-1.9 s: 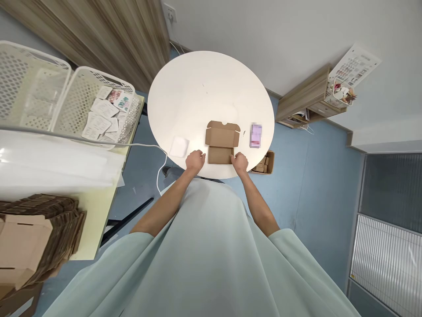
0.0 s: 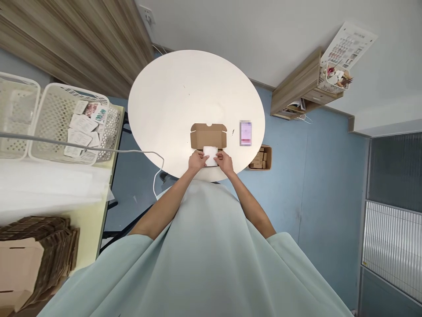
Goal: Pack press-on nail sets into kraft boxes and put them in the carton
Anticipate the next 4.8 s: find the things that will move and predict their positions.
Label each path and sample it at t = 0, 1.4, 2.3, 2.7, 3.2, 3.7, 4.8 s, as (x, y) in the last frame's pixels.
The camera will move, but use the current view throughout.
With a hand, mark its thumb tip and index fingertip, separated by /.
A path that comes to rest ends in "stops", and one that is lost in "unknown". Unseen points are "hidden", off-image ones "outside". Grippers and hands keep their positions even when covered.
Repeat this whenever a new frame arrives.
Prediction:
small kraft mailer box: (208, 143) (210, 145) (212, 152) (212, 152) (211, 158) (211, 158) (211, 152)
left hand: (208, 156)/(204, 155) (201, 141)/(189, 129) (202, 160)/(200, 145) (198, 163)/(198, 153) (198, 172)/(202, 166) (198, 170)/(201, 164) (200, 160)/(200, 158)
right hand: (215, 158)/(216, 156) (219, 140)/(226, 133) (225, 158)/(225, 149) (228, 161)/(228, 153) (227, 170)/(223, 167) (223, 167)/(221, 165) (223, 159)/(223, 155)

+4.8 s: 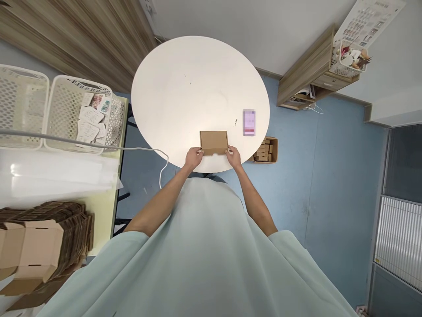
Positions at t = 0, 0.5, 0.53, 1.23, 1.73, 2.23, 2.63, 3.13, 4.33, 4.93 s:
small kraft mailer box: (214, 143) (216, 150) (216, 150) (215, 157) (215, 158) (255, 166) (266, 169) (275, 156) (268, 147) (262, 143)
left hand: (203, 151)/(203, 149) (200, 150)/(201, 153) (200, 151)/(200, 153) (199, 157)/(199, 156) (204, 158)/(201, 153) (256, 161)/(252, 159) (268, 163)/(267, 163) (276, 157)/(273, 151) (274, 143)/(272, 140) (268, 139)/(266, 135)
right hand: (226, 150)/(226, 145) (229, 151)/(227, 152) (228, 151)/(226, 152) (227, 158)/(226, 159) (225, 159)/(226, 156) (273, 170)/(269, 168) (289, 172)/(284, 173) (293, 156)/(294, 157) (280, 142)/(276, 141) (270, 139)/(268, 139)

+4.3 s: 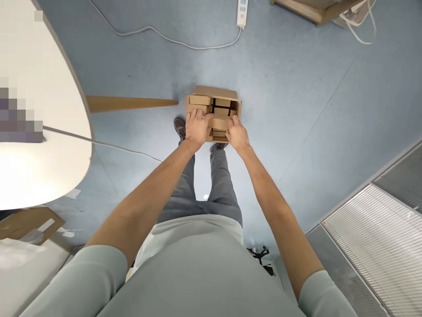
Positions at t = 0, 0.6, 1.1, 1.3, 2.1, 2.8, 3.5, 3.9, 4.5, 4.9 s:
small kraft mailer box: (219, 122) (219, 109) (219, 119) (219, 119) (219, 119) hidden hidden hidden hidden hidden
left hand: (212, 127)/(212, 118) (216, 110)/(216, 99) (209, 120)/(210, 111) (208, 133)/(211, 123) (155, 191)/(158, 176) outside outside outside outside unknown
right hand: (225, 127)/(223, 120) (223, 109)/(223, 106) (228, 123)/(222, 115) (228, 134)/(221, 123) (188, 169)/(184, 162) outside outside outside outside unknown

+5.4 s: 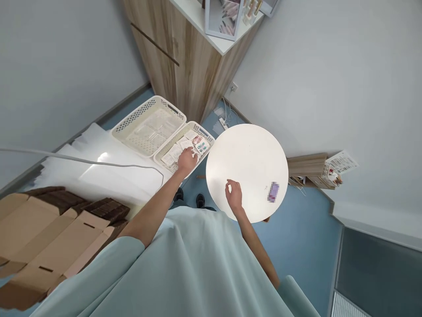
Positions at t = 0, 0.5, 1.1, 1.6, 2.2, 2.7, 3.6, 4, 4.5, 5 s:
card of teal press-on nails: (201, 146) (203, 145) (218, 153) (250, 179) (260, 182) (258, 179) (261, 182) (262, 188) (258, 187) (258, 188)
left hand: (196, 154)/(195, 148) (198, 147)/(196, 146) (212, 155)/(212, 156) (249, 183)/(243, 183) (258, 177)/(253, 186) (259, 181)/(251, 178) (255, 182)/(251, 180) (255, 187)/(256, 192) (257, 194)/(250, 181) (255, 190)/(247, 179)
right hand: (229, 186)/(225, 186) (231, 197)/(227, 196) (243, 187)/(239, 185) (257, 182)/(251, 184) (271, 181)/(264, 182) (267, 174)/(264, 179) (273, 182)/(268, 185) (274, 187)/(268, 188) (271, 186)/(265, 189) (268, 189)/(264, 192)

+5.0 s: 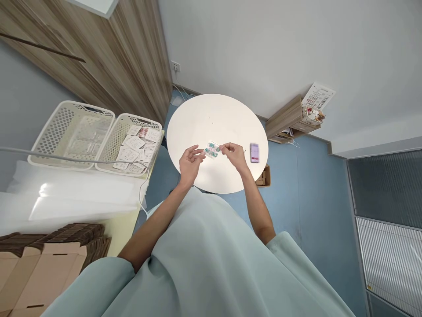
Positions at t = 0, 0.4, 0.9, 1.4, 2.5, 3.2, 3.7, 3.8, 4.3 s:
card of teal press-on nails: (212, 151) (215, 153) (214, 156) (214, 158) (207, 160) (193, 168) stops
left hand: (207, 153)/(199, 146) (209, 155)/(206, 151) (208, 150)/(208, 155) (210, 150)/(210, 151) (204, 159)/(201, 158) (183, 171)/(180, 167) (157, 161)/(158, 155) (148, 157)/(148, 151) (107, 132)/(92, 127)
right hand: (219, 145)/(221, 152) (222, 147)/(223, 152) (223, 157)/(222, 158) (220, 165)/(221, 164) (211, 163)/(211, 167) (197, 172)/(198, 171) (180, 163)/(182, 164) (173, 161)/(175, 161) (142, 155)/(148, 156)

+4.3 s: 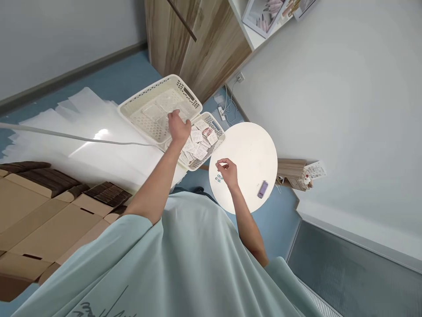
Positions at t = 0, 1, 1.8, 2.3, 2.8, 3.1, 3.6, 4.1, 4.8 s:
clear hinged plastic case: (181, 113) (189, 103) (254, 185) (259, 197) (258, 200) (255, 202) (256, 203) (256, 201) (231, 186)
left hand: (191, 121)/(181, 109) (195, 107)/(190, 98) (257, 183)/(250, 173) (265, 198)/(260, 188) (264, 204)/(257, 191) (262, 206)/(255, 193) (260, 202)/(257, 194) (254, 205)/(252, 197) (233, 189)/(227, 180)
right hand: (217, 164)/(217, 164) (224, 172)/(223, 173) (260, 190)/(257, 188) (263, 201)/(256, 197) (257, 207)/(253, 195) (255, 209)/(250, 196) (260, 208)/(254, 200) (264, 198)/(256, 196) (233, 180)/(233, 179)

